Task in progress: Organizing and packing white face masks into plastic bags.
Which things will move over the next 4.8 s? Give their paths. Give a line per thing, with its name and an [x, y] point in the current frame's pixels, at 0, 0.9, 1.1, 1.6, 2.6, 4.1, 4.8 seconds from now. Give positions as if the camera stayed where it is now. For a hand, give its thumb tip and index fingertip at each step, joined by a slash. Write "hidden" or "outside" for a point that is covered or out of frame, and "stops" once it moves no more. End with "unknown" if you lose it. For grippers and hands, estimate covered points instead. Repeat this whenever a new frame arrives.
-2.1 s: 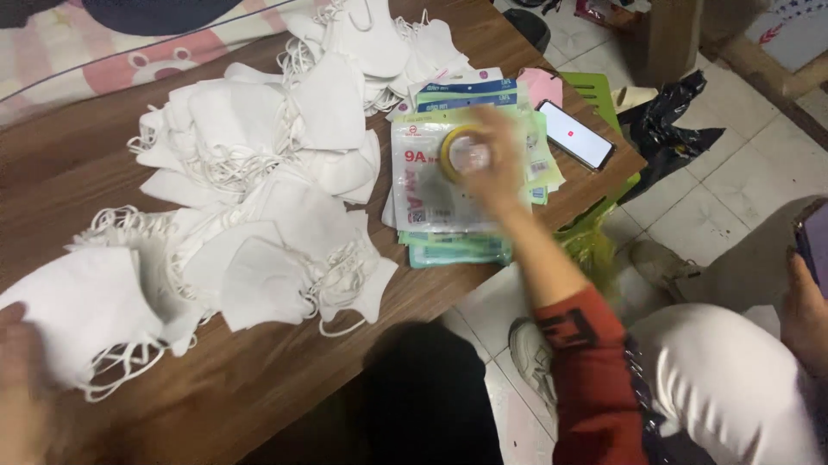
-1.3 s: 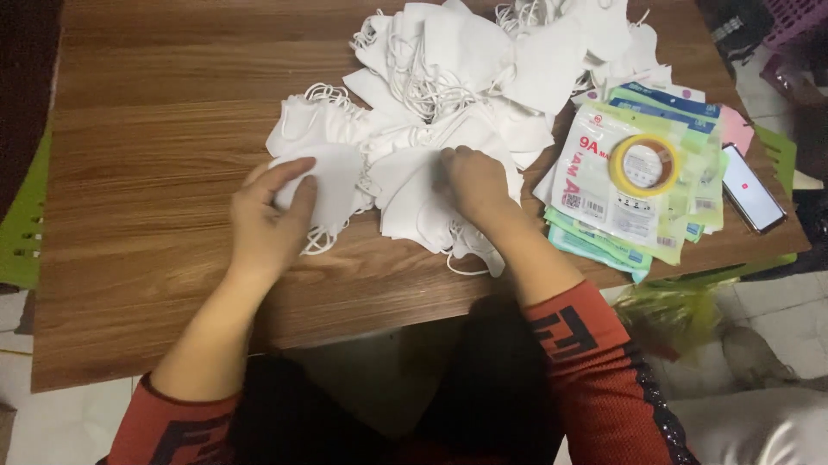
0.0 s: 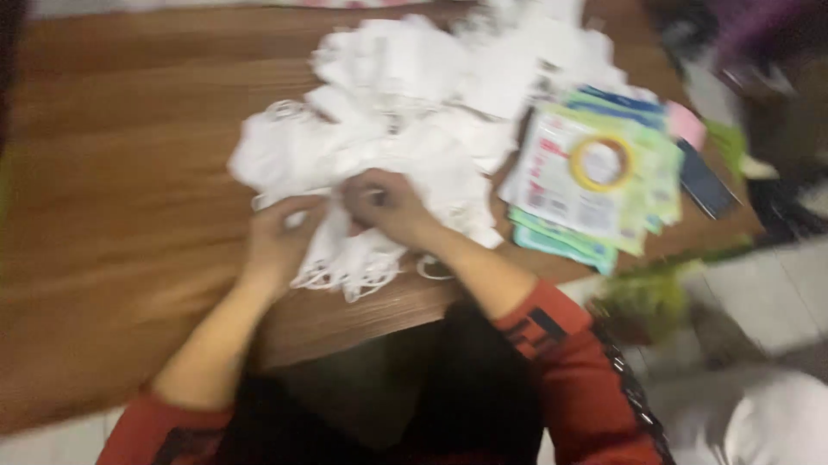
stack of white face masks: [339, 239] [313, 210] [317, 204] [322, 210] [258, 193] [338, 243] [279, 202]
small bunch of white face masks: hidden [376, 279] [376, 279] [376, 279] [373, 255] [386, 268] [359, 271]
left hand: [325, 211]/[326, 201] [284, 191]/[284, 186] [291, 192]/[285, 178] [298, 189]/[299, 183] [206, 181]/[211, 156] [322, 225]/[325, 214] [243, 189]/[250, 180]
right hand: [346, 201]/[347, 197] [347, 196]/[347, 185] [356, 184]/[350, 175] [357, 196]/[351, 186] [369, 242]/[352, 206] [346, 219]/[341, 210] [390, 294]/[354, 270]

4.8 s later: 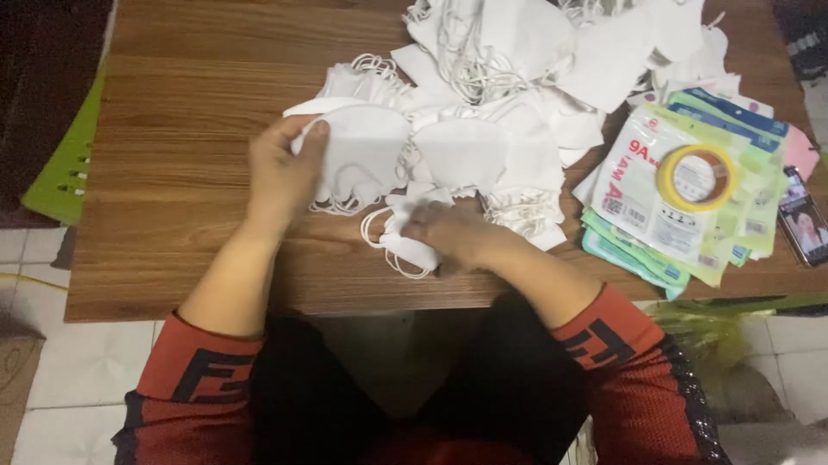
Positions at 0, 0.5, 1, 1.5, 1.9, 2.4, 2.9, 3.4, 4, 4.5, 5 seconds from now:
stack of white face masks: [356, 149] [366, 170] [397, 218] [356, 149] [350, 150] [353, 144] [355, 141] [359, 141] [376, 161] [389, 185] [364, 156]
small bunch of white face masks: [414, 235] [420, 230] [428, 238] [421, 230] [419, 235] [430, 206] [400, 249] [453, 156] [470, 147] [418, 190] [458, 187]
left hand: [325, 128]/[332, 121] [362, 155]/[366, 153] [403, 194]/[406, 189] [331, 131]/[337, 130] [321, 130]/[329, 129] [330, 124]/[338, 125] [332, 124]/[337, 124] [332, 124]/[338, 123] [349, 136]/[355, 139] [379, 157]/[375, 154] [347, 137]/[345, 131]
right hand: [440, 264]/[407, 233] [423, 203]/[416, 183] [418, 197]/[425, 182] [433, 227]/[434, 207] [436, 231]/[434, 195] [473, 173]/[462, 156] [396, 260]/[366, 227] [459, 163]/[477, 130] [486, 128]/[505, 123] [428, 167]/[439, 160] [482, 161]/[479, 144]

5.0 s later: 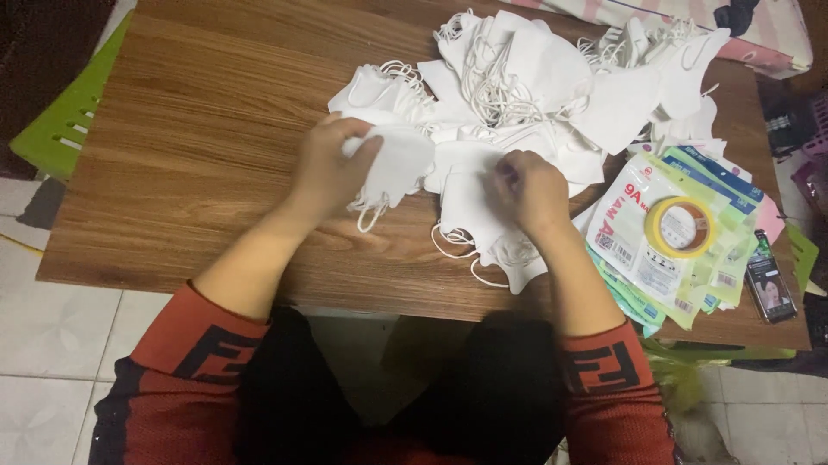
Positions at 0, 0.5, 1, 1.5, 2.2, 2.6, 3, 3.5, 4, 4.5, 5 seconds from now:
black smartphone: [768, 278] [768, 278] [768, 278] [768, 278] [768, 278] [768, 278] [768, 278] [758, 276] [763, 276] [757, 283] outside
stack of white face masks: [392, 161] [396, 172] [407, 201] [417, 229] [423, 220] [427, 220] [415, 220] [374, 211] [355, 207] [368, 212] [396, 219]
white folded face mask: hidden [473, 180] [438, 211] hidden hidden hidden hidden hidden hidden hidden hidden
white folded face mask: hidden hidden hidden [470, 182] [450, 224] [440, 225] hidden hidden hidden hidden hidden
left hand: [379, 140]/[377, 135] [364, 145]/[386, 148] [410, 170]/[410, 168] [412, 201]/[404, 197] [411, 185]/[408, 180] [415, 193]/[411, 181] [397, 191]/[397, 179] [353, 177]/[350, 170] [327, 173]/[324, 168] [343, 175]/[341, 171] [356, 188]/[359, 178]
right hand: [497, 183]/[497, 167] [507, 167]/[511, 158] [456, 188]/[460, 176] [495, 199]/[504, 165] [465, 201]/[473, 194] [447, 197]/[454, 187] [665, 209]/[672, 198] [774, 322]/[785, 294] [770, 329]/[770, 296] [736, 309]/[769, 290] [802, 263]/outside

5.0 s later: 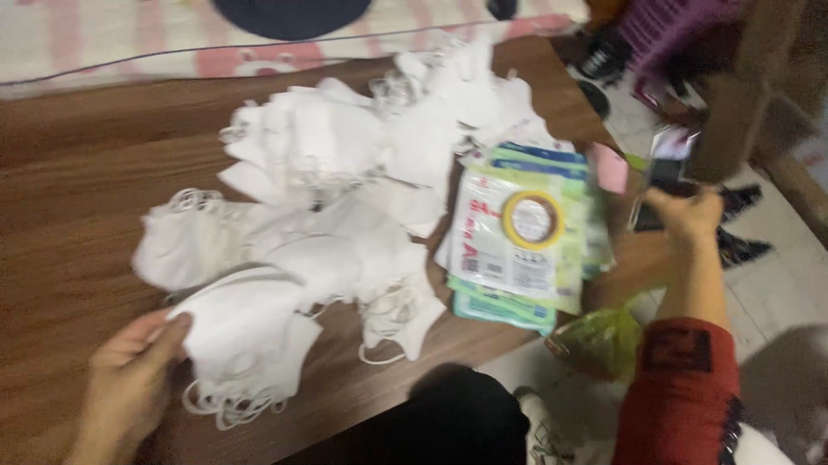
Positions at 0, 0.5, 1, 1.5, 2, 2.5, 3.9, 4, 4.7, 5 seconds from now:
black smartphone: [662, 178] [372, 21] [336, 17] [294, 35] stops
stack of white face masks: [246, 333] [255, 350] [263, 338] [236, 334] [84, 308] [109, 282] [213, 303] [215, 320] [174, 312] [188, 284]
small bunch of white face masks: hidden hidden hidden hidden [241, 347] [296, 306] [318, 295] [294, 309] [307, 296] [311, 275]
left hand: [177, 331]/[181, 315] [184, 352]/[194, 339] [191, 356]/[203, 343] [165, 339]/[179, 322] [18, 323]/[43, 297] [55, 299]/[45, 277] [191, 291]/[200, 282] [206, 302]/[211, 287] [116, 305]/[125, 291] [139, 287]/[130, 262]
right hand: [640, 192]/[675, 190] [351, 36]/[391, 33] [320, 41]/[361, 27] [354, 53]/[377, 15] [266, 358]/[274, 307] [323, 316]/[319, 272] [347, 261]/[342, 254] [321, 275]/[318, 270] [321, 295]/[313, 254] [312, 275]/[319, 237]

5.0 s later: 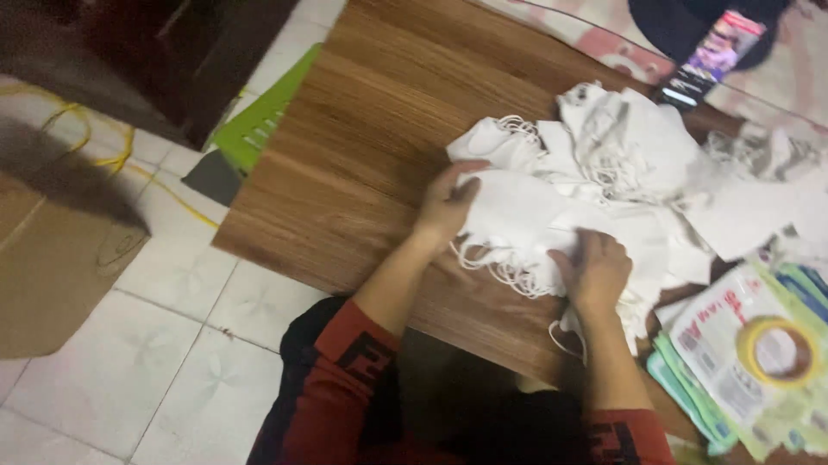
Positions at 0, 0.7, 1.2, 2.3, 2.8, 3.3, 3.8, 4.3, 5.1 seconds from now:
stack of white face masks: [507, 211] [500, 251] [486, 245] [517, 280] [484, 246] [471, 243] [474, 247] [493, 261] [472, 214]
small bunch of white face masks: [550, 258] [552, 294] [541, 264] [526, 292] hidden hidden hidden hidden hidden
left hand: [480, 192]/[486, 173] [504, 249]/[503, 238] [486, 235]/[483, 229] [515, 262]/[515, 264] [465, 237]/[462, 231] [451, 238]/[453, 229] [454, 242]/[457, 235] [470, 246]/[471, 243] [448, 199]/[442, 178]
right hand: [551, 259]/[580, 236] [579, 278]/[582, 271] [560, 264]/[574, 246] [541, 272]/[547, 265] [674, 134]/[710, 106] [670, 126]/[727, 83] [661, 130]/[714, 87] [724, 148]/[755, 107] [501, 297]/[518, 260]

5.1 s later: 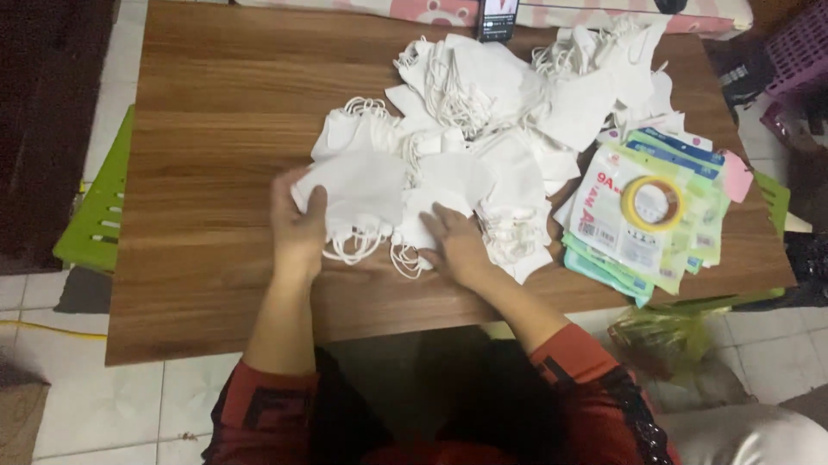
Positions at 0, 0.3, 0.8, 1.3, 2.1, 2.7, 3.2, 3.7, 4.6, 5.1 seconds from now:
stack of white face masks: [353, 191] [360, 182] [356, 193] [414, 245] [357, 200] [408, 245] [410, 242] [399, 221] [414, 245] [368, 211]
white folded face mask: [446, 183] [446, 183] [456, 196] [426, 249] hidden hidden hidden hidden hidden hidden
white folded face mask: hidden hidden hidden [460, 176] [456, 186] [418, 247] hidden hidden hidden hidden
white folded face mask: hidden hidden hidden hidden hidden [455, 181] [455, 181] [480, 169] [428, 248] [417, 226]
left hand: [323, 187]/[310, 169] [328, 189]/[331, 170] [346, 199]/[345, 188] [403, 226]/[401, 221] [342, 193]/[345, 194] [393, 220]/[392, 219] [393, 222]/[388, 219] [361, 194]/[367, 190] [397, 219]/[410, 221] [338, 187]/[333, 166]
right hand: [422, 254]/[423, 215] [417, 237]/[433, 186] [471, 190]/[474, 181] [429, 221]/[429, 215] [473, 186]/[477, 177] [426, 230]/[427, 222] [466, 188]/[478, 162] [513, 178]/[505, 163] [429, 229]/[428, 223] [438, 213]/[441, 194]

